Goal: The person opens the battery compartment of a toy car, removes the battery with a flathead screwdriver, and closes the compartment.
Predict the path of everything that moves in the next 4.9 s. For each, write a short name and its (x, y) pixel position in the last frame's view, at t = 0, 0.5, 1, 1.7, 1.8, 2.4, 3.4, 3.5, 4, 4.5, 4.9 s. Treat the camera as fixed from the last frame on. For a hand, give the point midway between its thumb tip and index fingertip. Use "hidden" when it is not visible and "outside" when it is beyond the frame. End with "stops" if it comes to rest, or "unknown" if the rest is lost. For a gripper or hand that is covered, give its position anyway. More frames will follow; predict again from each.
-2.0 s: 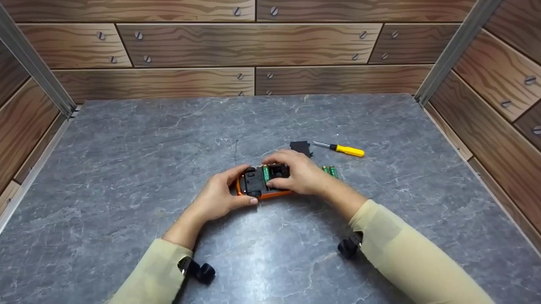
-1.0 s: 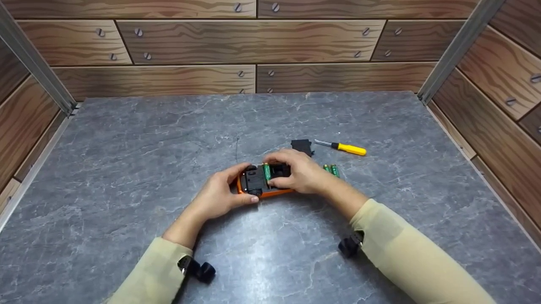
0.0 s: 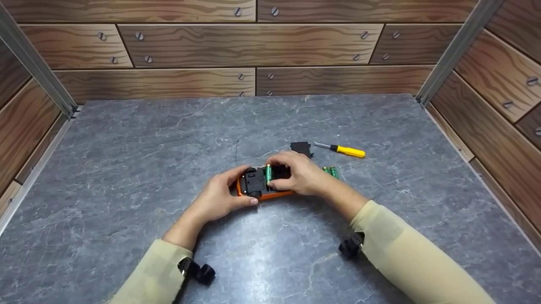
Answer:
green AA battery: (269, 174) (273, 170) (301, 157) (343, 166) (344, 168) (344, 172) stops
right hand: (276, 178) (280, 174) (307, 162) (347, 170) stops

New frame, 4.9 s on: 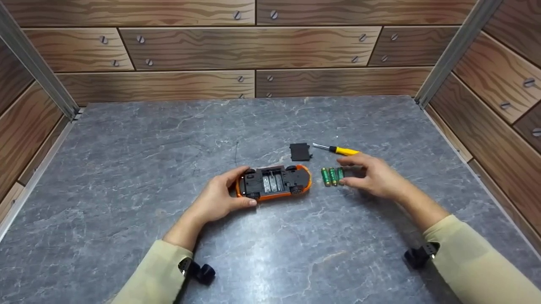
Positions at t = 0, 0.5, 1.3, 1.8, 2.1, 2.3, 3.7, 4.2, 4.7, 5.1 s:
black plastic battery cover: (300, 152) (300, 152) (300, 152) (300, 151) (299, 151) (300, 151) (285, 177) (277, 180) stops
right hand: (345, 175) (333, 164) (313, 150) (309, 154) (309, 154) (309, 153) (297, 179) (289, 183) (286, 187) (284, 186)

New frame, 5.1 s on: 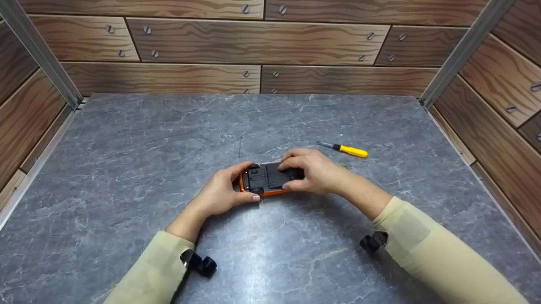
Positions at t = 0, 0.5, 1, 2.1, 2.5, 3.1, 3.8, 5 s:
right hand: (288, 183) (288, 182) (287, 183) (292, 179) (291, 178) (311, 178) (314, 182) (316, 176)

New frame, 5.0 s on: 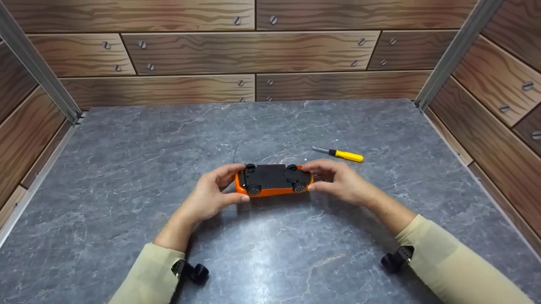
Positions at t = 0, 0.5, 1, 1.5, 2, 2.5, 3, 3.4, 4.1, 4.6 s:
orange toy car: (274, 180) (277, 173) (278, 171) (278, 169) (277, 167) (276, 166) (275, 165) (272, 167) (271, 168) (269, 170)
black plastic battery cover: (272, 176) (277, 166) hidden hidden hidden hidden hidden hidden hidden hidden
left hand: (256, 185) (257, 175) (257, 175) (257, 173) (256, 173) (252, 165) (252, 165) (251, 170) (250, 172) (252, 176)
right hand: (312, 182) (318, 173) (320, 169) (320, 170) (319, 169) (319, 167) (319, 163) (315, 167) (310, 172) (308, 171)

